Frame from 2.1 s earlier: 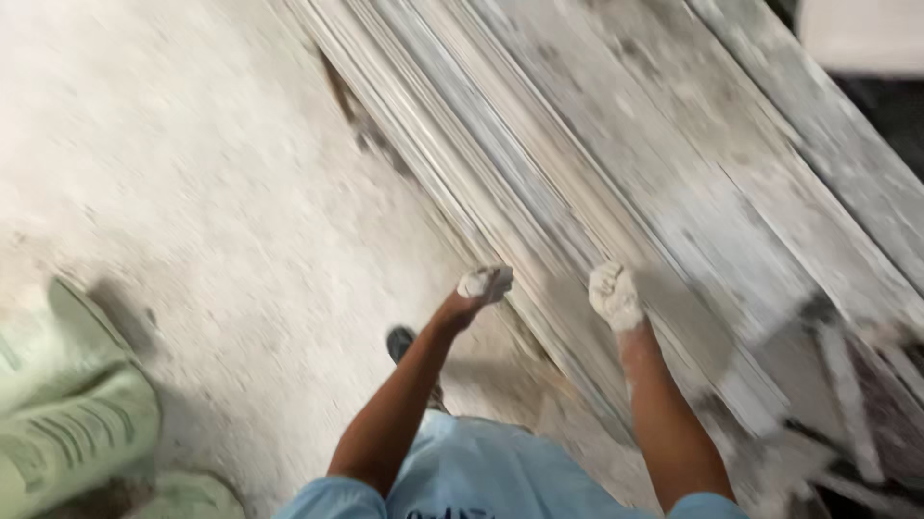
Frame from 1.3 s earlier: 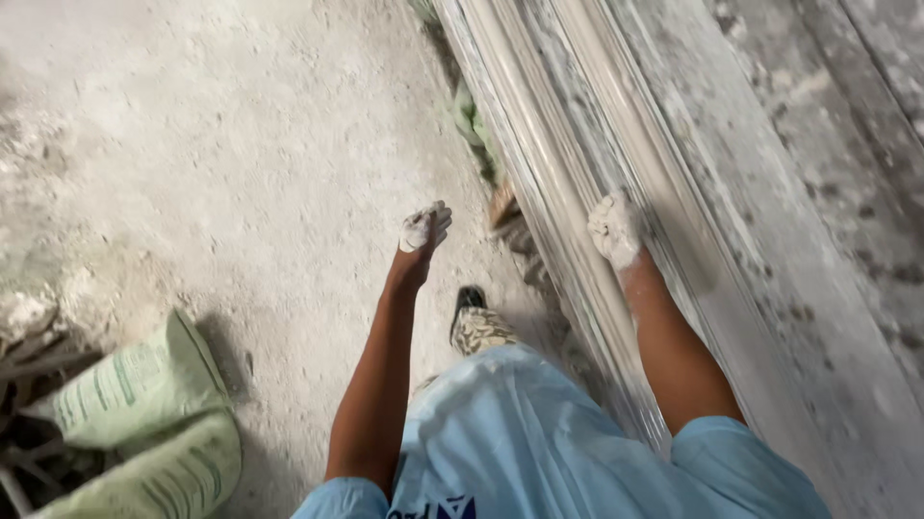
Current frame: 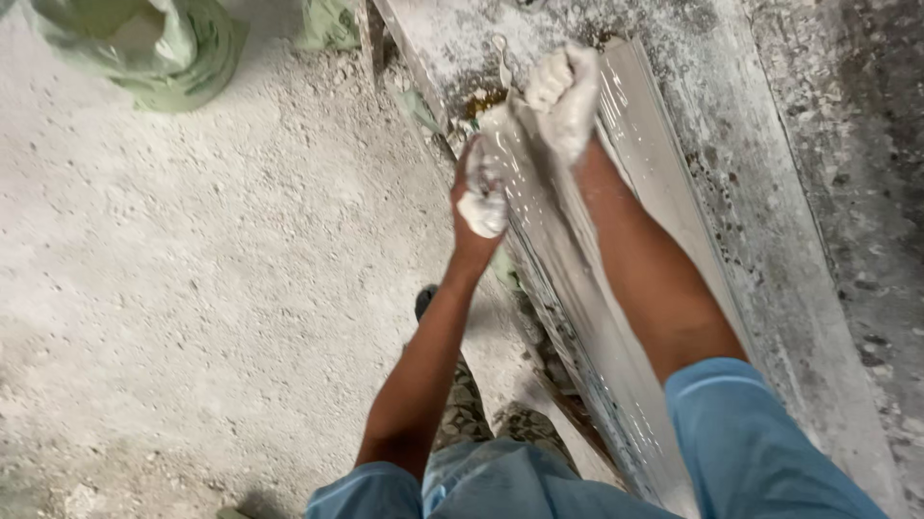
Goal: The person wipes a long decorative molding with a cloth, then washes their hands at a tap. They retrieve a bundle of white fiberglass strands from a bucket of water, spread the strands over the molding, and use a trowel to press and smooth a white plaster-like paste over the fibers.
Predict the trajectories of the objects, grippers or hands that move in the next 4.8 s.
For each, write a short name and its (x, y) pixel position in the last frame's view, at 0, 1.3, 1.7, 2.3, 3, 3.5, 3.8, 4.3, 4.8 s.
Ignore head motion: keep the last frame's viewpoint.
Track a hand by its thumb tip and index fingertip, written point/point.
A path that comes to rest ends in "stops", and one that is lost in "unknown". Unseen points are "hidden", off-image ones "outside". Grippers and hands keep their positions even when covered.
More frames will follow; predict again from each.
left hand: (500, 170)/(502, 146) (696, 433)/(647, 396) outside outside outside outside outside outside outside
right hand: (585, 6)/(574, 74) (669, 448)/(666, 406) outside outside outside outside outside outside outside

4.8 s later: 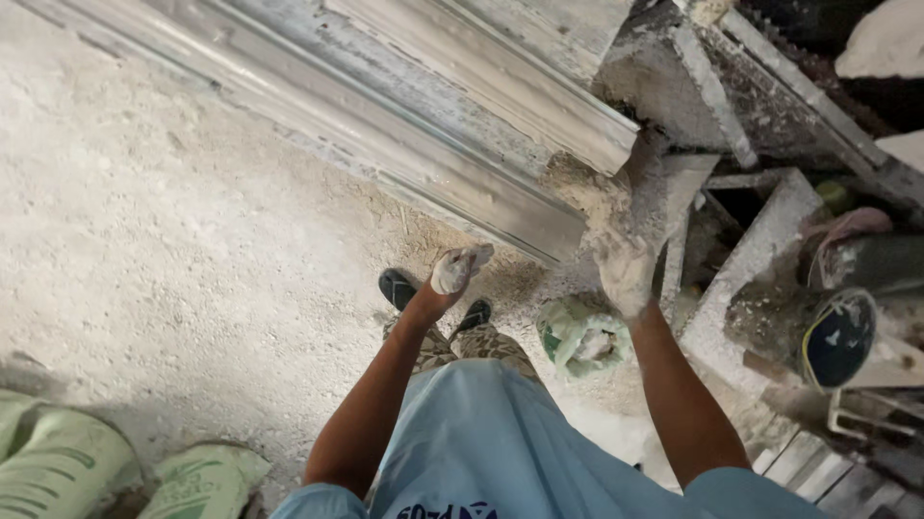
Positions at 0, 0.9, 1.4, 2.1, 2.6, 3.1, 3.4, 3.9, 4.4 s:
long plaster-coated molding: (339, 115) (393, 153) (395, 146) (389, 145) (364, 124) stops
long plaster-coated molding: (491, 75) (491, 75) (491, 75) (491, 75) (491, 75) (503, 46) (497, 40) (492, 51) (471, 52)
left hand: (479, 266)/(481, 241) (551, 239)/(549, 236) (554, 238)/(534, 232) (546, 241)/(541, 231) (543, 235)/(535, 229) (617, 131)/(609, 129) (618, 139)/(603, 138) (617, 148)/(612, 147) (613, 159)/(601, 155)
right hand: (640, 211)/(609, 211) (561, 199)/(559, 192) (555, 199)/(555, 190) (556, 202)/(551, 197) (623, 163)/(607, 164) (624, 105)/(618, 98) (611, 107)/(609, 101) (619, 109)/(615, 103) (628, 120)/(617, 124)

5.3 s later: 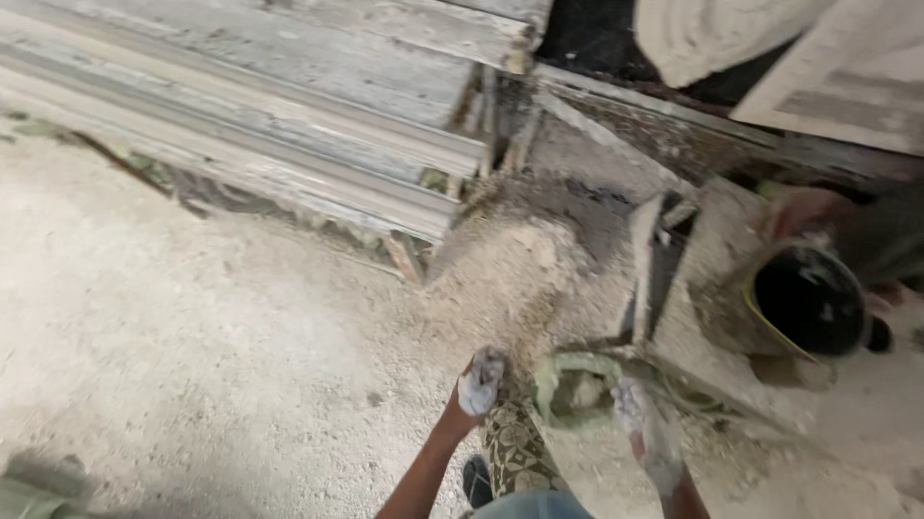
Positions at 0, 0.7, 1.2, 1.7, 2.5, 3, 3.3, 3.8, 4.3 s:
left hand: (494, 379)/(494, 344) outside outside outside outside outside outside outside outside
right hand: (636, 382)/(625, 374) outside outside outside outside outside outside outside outside

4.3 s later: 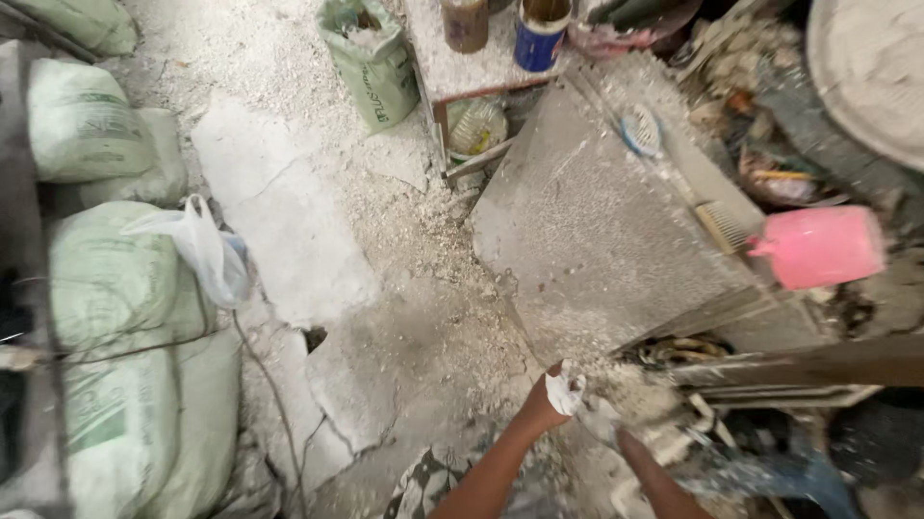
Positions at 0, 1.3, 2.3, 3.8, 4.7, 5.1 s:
left hand: (585, 378)/(580, 363) (553, 387)/(549, 376) (663, 384)/(658, 376) (675, 395)/(661, 386) (669, 407)/(658, 407) (656, 378)/(651, 384)
right hand: (554, 395)/(556, 392) (576, 335)/(589, 348) (656, 392)/(642, 383) (654, 402)/(656, 395) (675, 384)/(636, 383) (632, 406)/(646, 400)

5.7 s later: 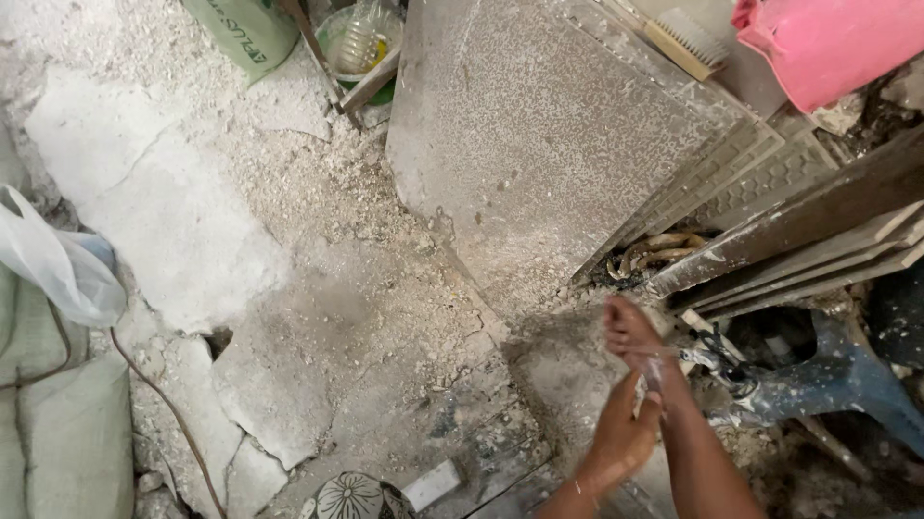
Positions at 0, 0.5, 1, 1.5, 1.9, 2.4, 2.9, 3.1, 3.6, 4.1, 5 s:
left hand: (660, 390)/(638, 360) (697, 393)/(624, 351) (649, 331)/(650, 342) (665, 314)/(661, 319) (632, 331)/(646, 324) (688, 389)/(623, 330) (648, 310)/(640, 316) (660, 324)/(655, 318) (689, 362)/(682, 331) (718, 409)/(701, 429) (4, 244)/(43, 271)
right hand: (597, 295)/(603, 310) (596, 287)/(590, 302) (626, 323)/(604, 327) (612, 343)/(610, 338) (621, 313)/(610, 327) (560, 287)/(560, 292) (577, 373)/(631, 359) (601, 350)/(596, 350) (652, 344)/(635, 354) (560, 330)/(556, 345) outside

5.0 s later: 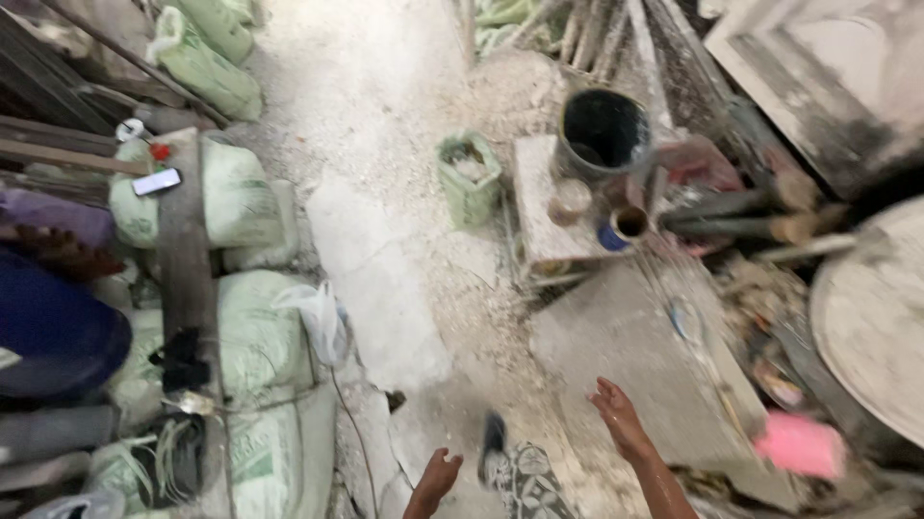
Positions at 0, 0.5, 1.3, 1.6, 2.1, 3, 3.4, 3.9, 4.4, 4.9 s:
left hand: (466, 448)/(449, 442) (423, 199)/(422, 202) outside outside outside outside outside outside outside outside
right hand: (587, 388)/(594, 369) (463, 177)/(462, 182) outside outside outside outside outside outside outside outside

